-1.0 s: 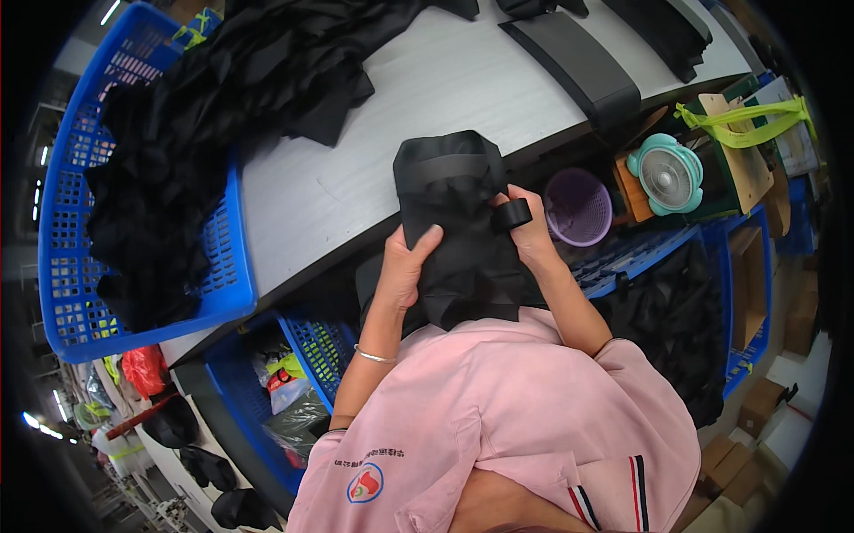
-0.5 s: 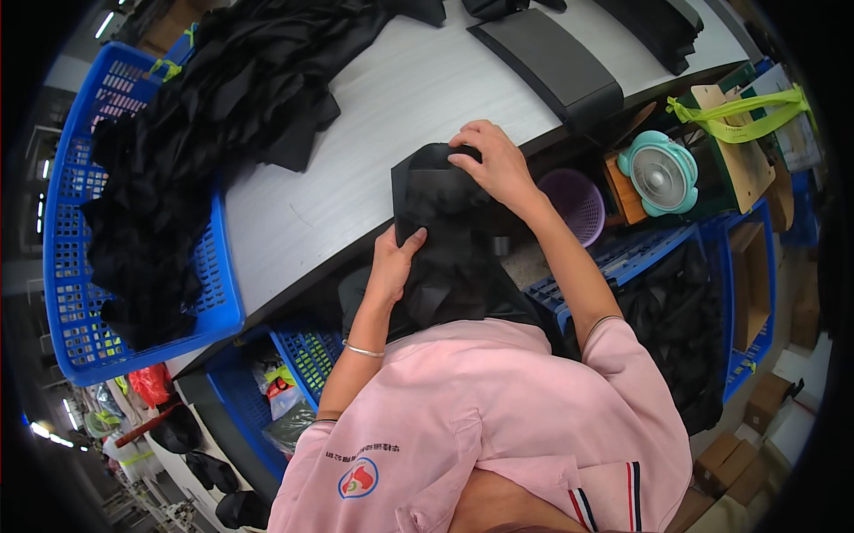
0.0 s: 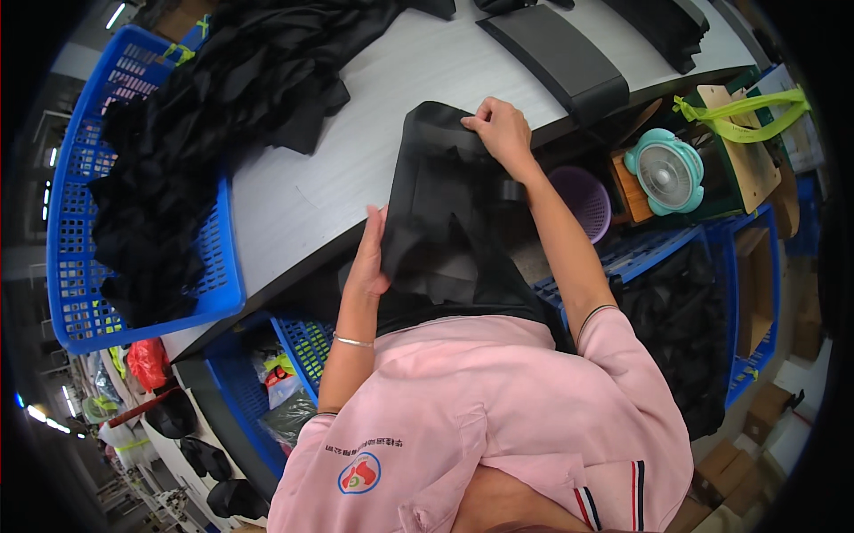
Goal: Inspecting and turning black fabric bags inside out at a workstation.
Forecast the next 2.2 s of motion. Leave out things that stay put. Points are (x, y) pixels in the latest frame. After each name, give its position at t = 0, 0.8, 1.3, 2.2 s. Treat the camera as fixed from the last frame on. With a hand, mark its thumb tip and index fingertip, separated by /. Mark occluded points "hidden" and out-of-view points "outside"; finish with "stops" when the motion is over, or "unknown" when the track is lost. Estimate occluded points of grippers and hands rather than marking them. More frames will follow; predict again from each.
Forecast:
black fabric bag: (440, 203) (434, 187) (428, 188) (499, 252)
left hand: (382, 209)/(416, 207) (410, 255)/(411, 264) (400, 260)/(399, 273) (435, 265)/(435, 264)
right hand: (466, 122)/(483, 125) (469, 114)/(487, 119) (468, 109)/(486, 114) (557, 271)/(553, 256)

